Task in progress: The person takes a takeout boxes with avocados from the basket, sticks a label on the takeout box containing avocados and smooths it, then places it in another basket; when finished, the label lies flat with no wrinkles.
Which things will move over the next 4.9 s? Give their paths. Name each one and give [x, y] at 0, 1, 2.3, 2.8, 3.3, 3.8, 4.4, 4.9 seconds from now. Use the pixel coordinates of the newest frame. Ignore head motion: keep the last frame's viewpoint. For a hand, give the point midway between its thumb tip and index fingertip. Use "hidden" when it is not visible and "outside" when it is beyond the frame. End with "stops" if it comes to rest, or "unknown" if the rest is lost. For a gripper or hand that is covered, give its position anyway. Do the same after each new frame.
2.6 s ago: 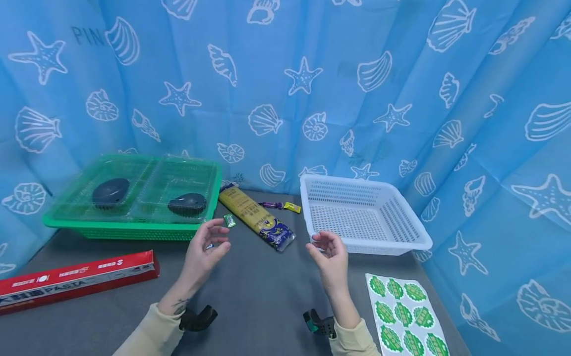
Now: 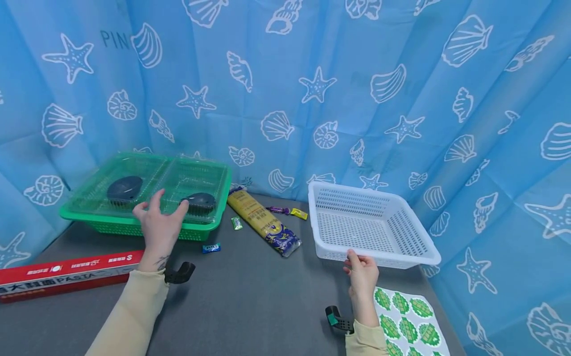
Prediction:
clear takeout box with avocado: [193, 189] [196, 187] [262, 240] [263, 297] [263, 303] [262, 304] [262, 303] [262, 292]
left hand: [180, 194] [178, 190] [215, 221] [227, 263] [230, 273] [230, 275] [216, 287] [226, 286]
right hand: [358, 252] [357, 252] [358, 253] [358, 253] [358, 253] [358, 256] [329, 295] [313, 290]

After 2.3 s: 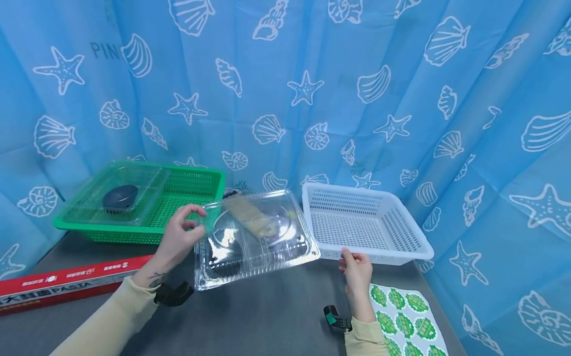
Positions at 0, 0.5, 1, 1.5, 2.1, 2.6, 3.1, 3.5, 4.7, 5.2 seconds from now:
clear takeout box with avocado: [254, 238] [257, 295] [258, 302] [258, 304] [258, 303] [257, 292] [260, 277] stops
sheet of green stickers: [405, 324] [405, 324] [405, 324] [405, 324] [405, 324] [405, 324] [405, 324] [405, 324] [401, 319] [374, 299]
round green label: [416, 303] [416, 303] [416, 303] [416, 303] [416, 303] [416, 303] [416, 303] [416, 303] [412, 290] [366, 259]
left hand: [209, 223] [222, 265] [226, 275] [226, 277] [211, 289] [222, 288] [225, 274] [225, 271] [198, 285] [238, 282]
right hand: [352, 251] [352, 251] [353, 251] [353, 254] [324, 293] [309, 288] [307, 273] [308, 271] [434, 316] [398, 286]

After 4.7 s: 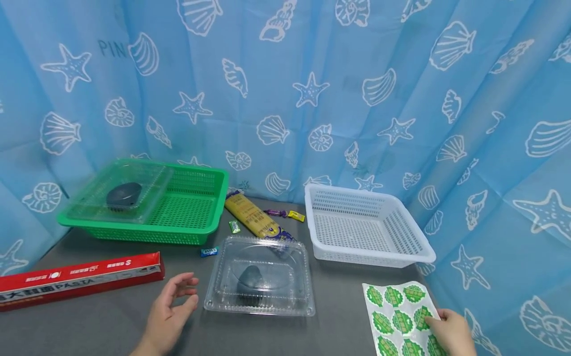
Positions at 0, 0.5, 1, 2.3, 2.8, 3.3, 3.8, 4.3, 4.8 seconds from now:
sheet of green stickers: [402, 321] [378, 301] [320, 326] [257, 325] [146, 321] [170, 340] stops
round green label: [414, 293] [370, 261] [310, 289] [314, 293] [312, 288] [311, 280] [284, 255] [267, 242] [267, 235]
left hand: [201, 284] [242, 281] [301, 301] [222, 289] [112, 290] unknown
right hand: [435, 319] [401, 288] [351, 303] [329, 299] [327, 296] [326, 286] [299, 264] [281, 247] [279, 239]

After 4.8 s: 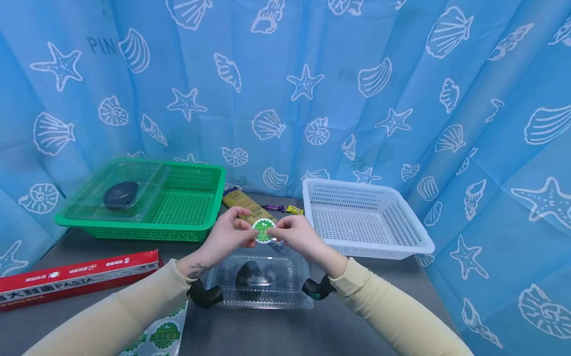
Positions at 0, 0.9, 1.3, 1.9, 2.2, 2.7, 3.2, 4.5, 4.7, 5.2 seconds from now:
round green label: [263, 230] [260, 256] [260, 258] [260, 259] [259, 257] [259, 257] [259, 261] stops
left hand: [260, 223] [263, 249] [265, 250] [257, 276] [239, 261] [224, 260] [229, 265] [192, 232] [192, 228] [191, 227]
right hand: [275, 234] [274, 261] [270, 253] [273, 270] [294, 256] [312, 262] [306, 270] [330, 265] [323, 264] [301, 265]

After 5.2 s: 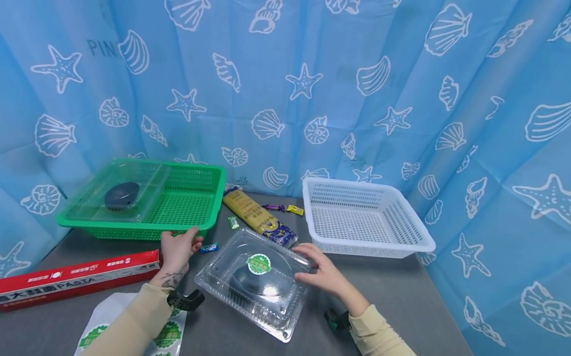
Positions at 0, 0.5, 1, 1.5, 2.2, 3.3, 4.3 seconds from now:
clear takeout box with avocado: [256, 282] [268, 290] [271, 291] [272, 290] [287, 256] [350, 202] [342, 211]
round green label: [259, 264] [272, 270] [274, 272] [273, 269] [289, 236] [352, 186] [344, 199]
right hand: [301, 264] [308, 280] [307, 277] [308, 276] [328, 247] [383, 197] [372, 210]

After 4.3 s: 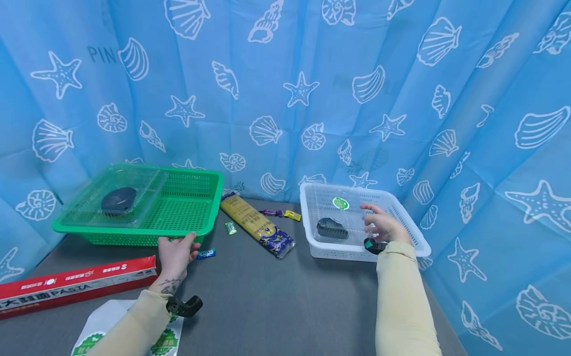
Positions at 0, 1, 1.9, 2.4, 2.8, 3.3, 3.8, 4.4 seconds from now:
clear takeout box with avocado: [116, 195] [116, 195] [116, 195] [116, 195] [116, 195] [116, 195] [124, 197] [132, 197]
left hand: [190, 233] [189, 233] [189, 231] [190, 231] [193, 231] [106, 175] [90, 183] [103, 186]
right hand: [369, 214] [364, 214] [355, 247] stops

